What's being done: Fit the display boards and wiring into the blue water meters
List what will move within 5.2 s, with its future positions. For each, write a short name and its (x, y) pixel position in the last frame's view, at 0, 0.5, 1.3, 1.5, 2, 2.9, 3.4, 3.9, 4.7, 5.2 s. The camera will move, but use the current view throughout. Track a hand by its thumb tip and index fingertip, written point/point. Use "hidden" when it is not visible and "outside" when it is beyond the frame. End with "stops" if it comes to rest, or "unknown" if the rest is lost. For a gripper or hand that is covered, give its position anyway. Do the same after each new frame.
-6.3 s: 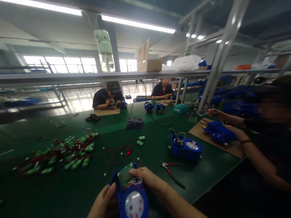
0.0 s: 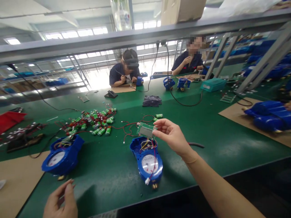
green LCD display board: (146, 130) (142, 142) (142, 146) (142, 147) (142, 143) (143, 142) (142, 143) (143, 142) stops
red and blue board wire with white plug: (148, 180) (154, 183) (165, 187) (164, 186) (163, 181) (164, 167) hidden hidden (144, 130) (143, 131)
left hand: (72, 182)/(71, 179) (135, 154)/(126, 132) (140, 156)/(131, 138) (140, 156)/(131, 137) (141, 152)/(132, 135) (143, 146)/(137, 137) (142, 144)/(138, 137) (143, 145)/(139, 137) (135, 139)/(134, 131) (131, 136)/(130, 140)
right hand: (152, 132)/(154, 126) (148, 138)/(146, 131) (148, 142)/(147, 134) (148, 142)/(148, 134) (147, 139)/(147, 131) (147, 138)/(146, 128) (146, 139)/(144, 128) (164, 182)/(157, 178) (142, 130)/(144, 132) (142, 130)/(145, 134)

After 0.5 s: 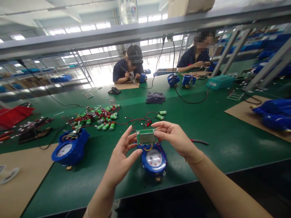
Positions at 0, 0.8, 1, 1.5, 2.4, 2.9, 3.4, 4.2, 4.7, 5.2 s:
red and blue board wire with white plug: (158, 176) (169, 180) (168, 178) (167, 175) (168, 161) hidden hidden (148, 126) stops
red and black battery lead: hidden hidden hidden hidden (129, 136) (129, 136) (129, 136) (131, 133) (132, 132) (143, 125)
left hand: (140, 148)/(131, 126) (144, 150)/(136, 132) (145, 150)/(136, 132) (145, 147)/(136, 130) (147, 141)/(141, 132) (146, 140)/(142, 132) (147, 140)/(143, 133) (139, 134)/(138, 127) (135, 132)/(134, 135) (146, 122)/(144, 124)
right hand: (153, 133)/(151, 126) (153, 136)/(151, 129) (153, 136)/(152, 129) (152, 134)/(151, 126) (151, 134)/(150, 124) (150, 135)/(148, 124) (168, 175)/(161, 171) (146, 125)/(148, 128) (146, 125)/(149, 130) (146, 125)/(147, 132)

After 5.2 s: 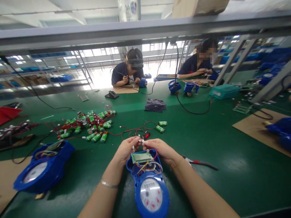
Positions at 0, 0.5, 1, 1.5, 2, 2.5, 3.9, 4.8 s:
left hand: (142, 137)/(140, 139) (142, 137)/(141, 139) (142, 138)/(141, 141) (142, 138)/(144, 140) (141, 138)/(143, 141) (143, 139)/(144, 141) (131, 159)/(135, 158) (132, 160)/(137, 159)
right hand: (143, 142)/(143, 149) (142, 142)/(141, 148) (142, 143)/(142, 150) (142, 144)/(142, 150) (143, 144)/(142, 149) (142, 144)/(142, 149) (157, 157)/(150, 154) (155, 158)/(149, 157)

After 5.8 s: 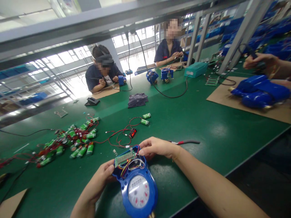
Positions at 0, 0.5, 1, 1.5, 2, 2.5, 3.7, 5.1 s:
blue water meter: (135, 182) (135, 182) (135, 182) (135, 182) (136, 181) (136, 181) (134, 171) (134, 168)

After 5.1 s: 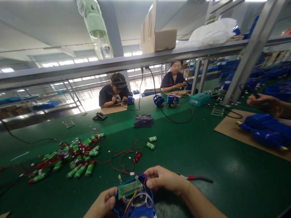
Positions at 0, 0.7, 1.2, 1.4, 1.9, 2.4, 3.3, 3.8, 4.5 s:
blue water meter: (136, 204) (137, 204) (137, 204) (137, 205) (137, 215) outside stops
left hand: (115, 198)/(130, 196) (116, 197)/(129, 196) (116, 197)/(127, 197) (116, 198)/(126, 199) (118, 195)/(128, 195) (116, 195)/(128, 194) (108, 178)/(110, 179) stops
right hand: (145, 187)/(140, 182) (146, 187)/(140, 182) (146, 187)/(140, 182) (146, 187)/(140, 182) (145, 186)/(140, 182) (145, 186)/(140, 182) (151, 159)/(149, 159) stops

